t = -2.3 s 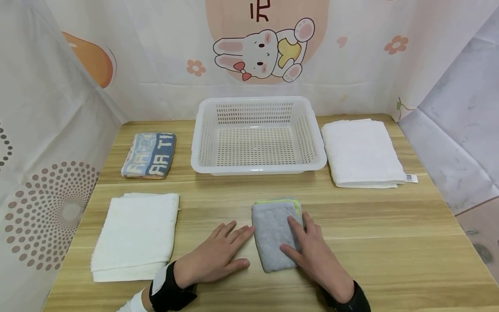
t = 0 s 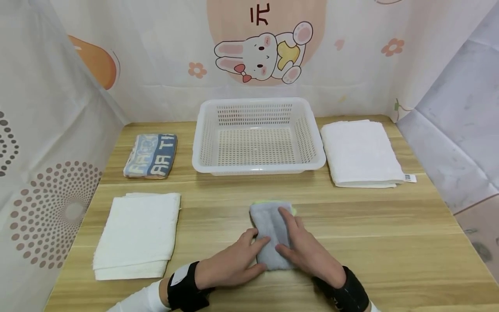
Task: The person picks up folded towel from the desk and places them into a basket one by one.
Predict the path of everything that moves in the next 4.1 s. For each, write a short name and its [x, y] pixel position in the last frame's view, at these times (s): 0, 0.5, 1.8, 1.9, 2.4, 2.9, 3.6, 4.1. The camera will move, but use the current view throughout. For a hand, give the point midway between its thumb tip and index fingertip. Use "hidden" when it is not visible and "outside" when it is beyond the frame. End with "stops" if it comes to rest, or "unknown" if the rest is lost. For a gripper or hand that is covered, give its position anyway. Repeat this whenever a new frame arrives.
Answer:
gray folded towel with yellow-green trim: [273, 234] [272, 226] [272, 140] [271, 138] [270, 132] [267, 130] [264, 137] [262, 141]
left hand: [272, 254] [270, 240] [270, 156] [270, 153] [269, 142] [267, 138] [263, 145] [260, 150]
right hand: [283, 228] [283, 220] [277, 151] [277, 148] [275, 138] [274, 134] [271, 144] [271, 148]

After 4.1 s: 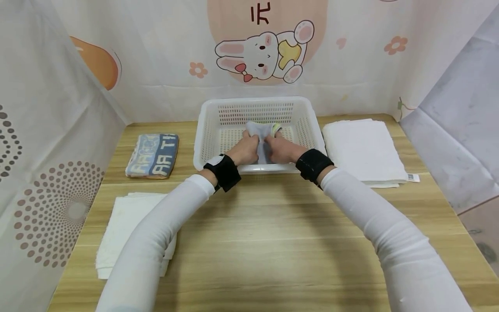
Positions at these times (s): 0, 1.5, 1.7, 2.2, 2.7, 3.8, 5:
left hand: [261, 150] [261, 153] [263, 149] [265, 147] [263, 155] [261, 191] [258, 196]
right hand: [272, 148] [276, 158] [277, 156] [275, 149] [276, 153] [283, 193] [295, 204]

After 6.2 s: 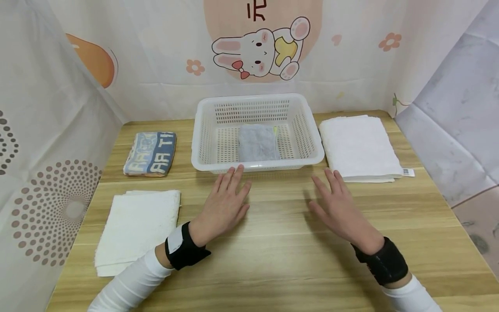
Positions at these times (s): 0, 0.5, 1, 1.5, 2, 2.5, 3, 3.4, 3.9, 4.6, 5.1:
right hand: [318, 190] [334, 181] [347, 172] [356, 163] [364, 155] [368, 154] [365, 156] [364, 156] [363, 149] [365, 149] [366, 152]

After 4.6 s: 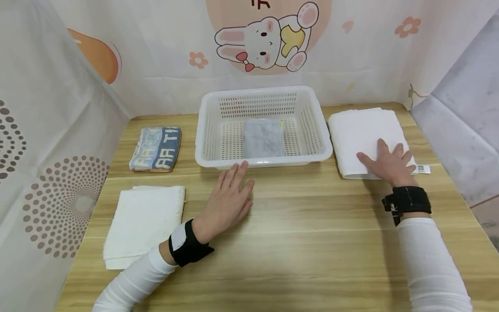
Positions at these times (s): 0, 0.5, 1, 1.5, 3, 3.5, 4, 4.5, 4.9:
white folded towel with tag: [370, 143] [372, 145] [373, 150] [373, 153] [374, 165] [374, 169] [374, 171] [373, 174] [373, 176]
right hand: [377, 145] [378, 148] [381, 154] [381, 158] [384, 172] [384, 175] [383, 180] [383, 181] [383, 184]

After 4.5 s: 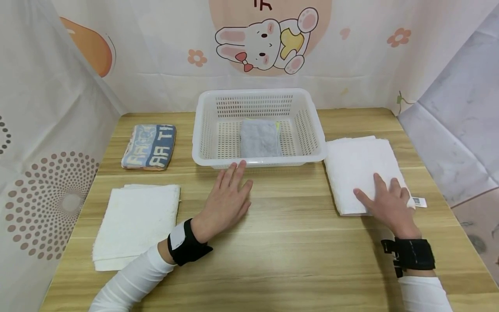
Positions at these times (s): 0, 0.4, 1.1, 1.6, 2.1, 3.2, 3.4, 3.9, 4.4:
white folded towel with tag: [366, 175] [366, 177] [364, 181] [363, 185] [361, 188] [348, 196] [347, 197] [343, 198] [339, 199]
right hand: [374, 182] [374, 184] [373, 189] [371, 193] [369, 196] [359, 208] [359, 208] [357, 209] [352, 210]

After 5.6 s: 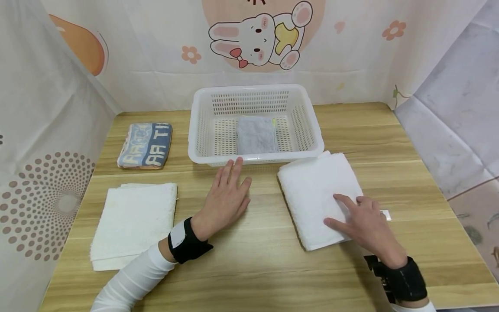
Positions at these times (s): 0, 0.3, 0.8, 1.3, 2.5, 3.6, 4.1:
white folded towel with tag: [322, 199] [318, 201] [314, 203] [308, 205] [296, 209] [283, 216] [280, 217]
right hand: [335, 209] [332, 210] [327, 213] [322, 217] [312, 225] [299, 236] [298, 235]

